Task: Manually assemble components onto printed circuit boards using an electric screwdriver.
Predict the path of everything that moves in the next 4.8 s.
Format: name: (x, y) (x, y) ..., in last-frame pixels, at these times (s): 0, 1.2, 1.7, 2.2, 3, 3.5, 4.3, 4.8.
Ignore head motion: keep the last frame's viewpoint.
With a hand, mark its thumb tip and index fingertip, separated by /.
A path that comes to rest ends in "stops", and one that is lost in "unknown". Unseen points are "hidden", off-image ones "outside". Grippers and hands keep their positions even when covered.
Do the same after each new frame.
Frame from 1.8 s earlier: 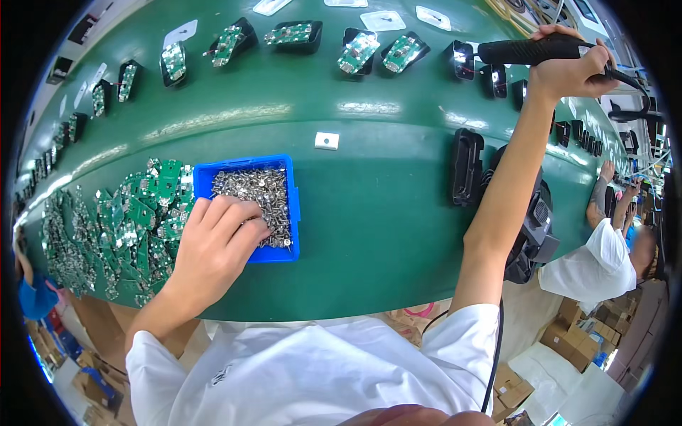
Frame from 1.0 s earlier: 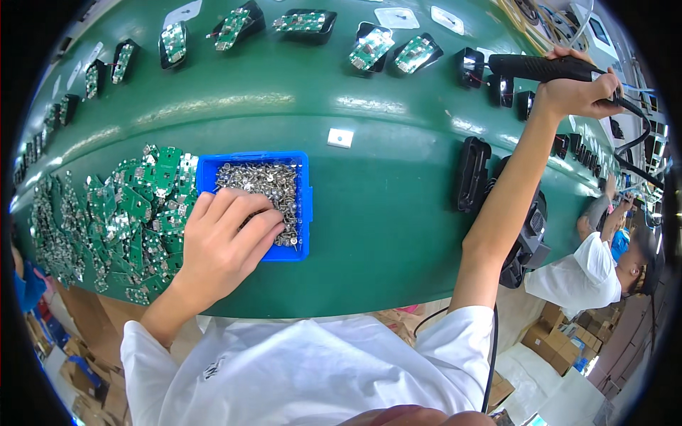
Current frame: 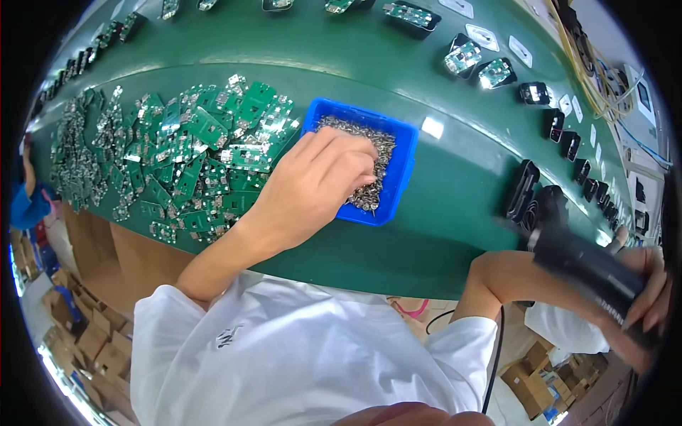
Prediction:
black electric screwdriver: (591, 275) (546, 338) (539, 341) (587, 240) (601, 137) (592, 109) (608, 246) (545, 353)
left hand: (363, 181)/(368, 173) (433, 295)/(439, 288) (416, 323)/(432, 293) (351, 178)/(350, 169) (370, 208)/(386, 199) unknown

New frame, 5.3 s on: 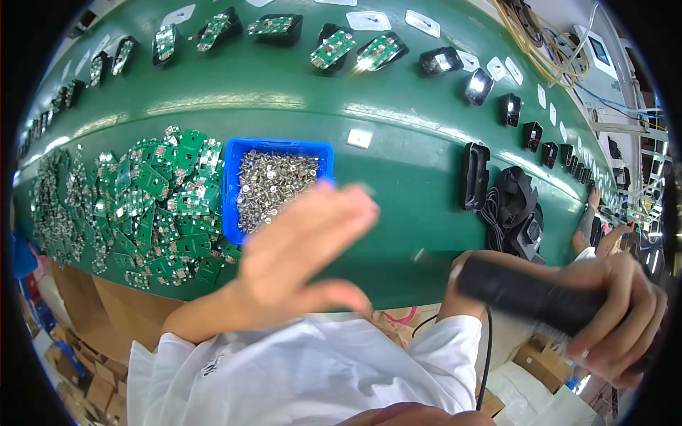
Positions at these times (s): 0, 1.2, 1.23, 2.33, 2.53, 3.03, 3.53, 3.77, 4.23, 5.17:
black electric screwdriver: (538, 300) (562, 114) (562, 114) (592, 142) (569, 256) (511, 339) (502, 325) (602, 219) (576, 138) (569, 141)
left hand: (366, 305)/(370, 221) (294, 200)/(289, 200) (293, 201)/(289, 200) (298, 202)/(289, 199) (294, 218)/(290, 216) (360, 317)/(373, 314) (362, 299)/(378, 279) (292, 209)/(296, 193) (288, 202)/(284, 199) (295, 210)/(298, 200)

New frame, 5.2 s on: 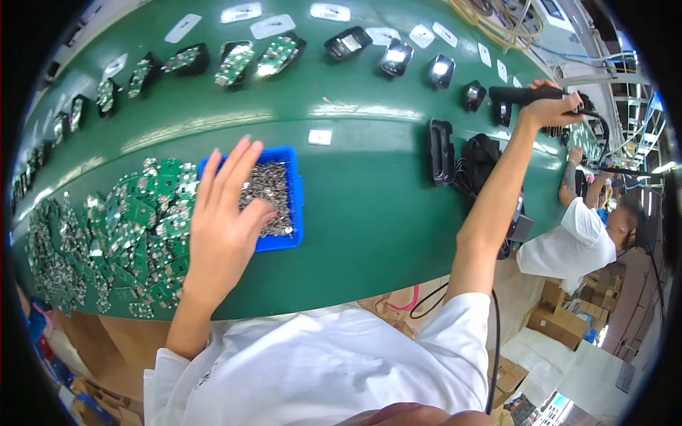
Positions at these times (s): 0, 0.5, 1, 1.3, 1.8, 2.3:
black electric screwdriver: (527, 96) (517, 285) (496, 295) (498, 292) (458, 277) hidden
left hand: (268, 216)/(268, 206) (269, 217)/(276, 193) (339, 311)/(343, 300) (337, 315)/(343, 303) (309, 277)/(289, 234) (192, 158)/(193, 151)
right hand: (578, 98)/(578, 98) (630, 350)/(646, 326) (624, 314)/(641, 317) (628, 288)/(645, 293) (605, 337)/(605, 317) unknown

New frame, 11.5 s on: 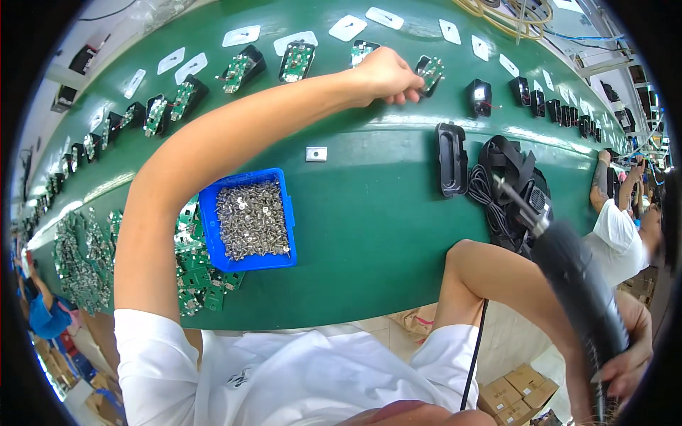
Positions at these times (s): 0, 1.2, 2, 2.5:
black electric screwdriver: (581, 293) (527, 89) (547, 77) (516, 70)
black plastic housing: (428, 76) (402, 77) stops
black plastic housing: (480, 98) (480, 98) (480, 98) (437, 82)
green circuit board: (430, 72) (409, 72) stops
left hand: (422, 85)/(417, 95) (256, 236)/(257, 228) (270, 224)/(267, 218) (271, 223)/(269, 218)

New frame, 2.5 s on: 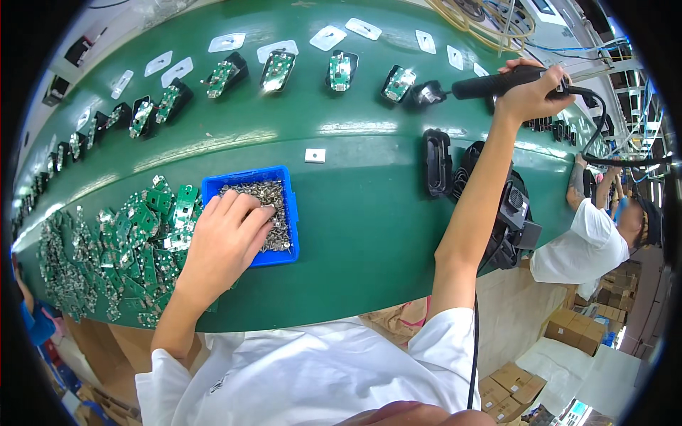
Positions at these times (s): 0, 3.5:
left hand: (267, 223)/(266, 219) (462, 96)/(470, 97)

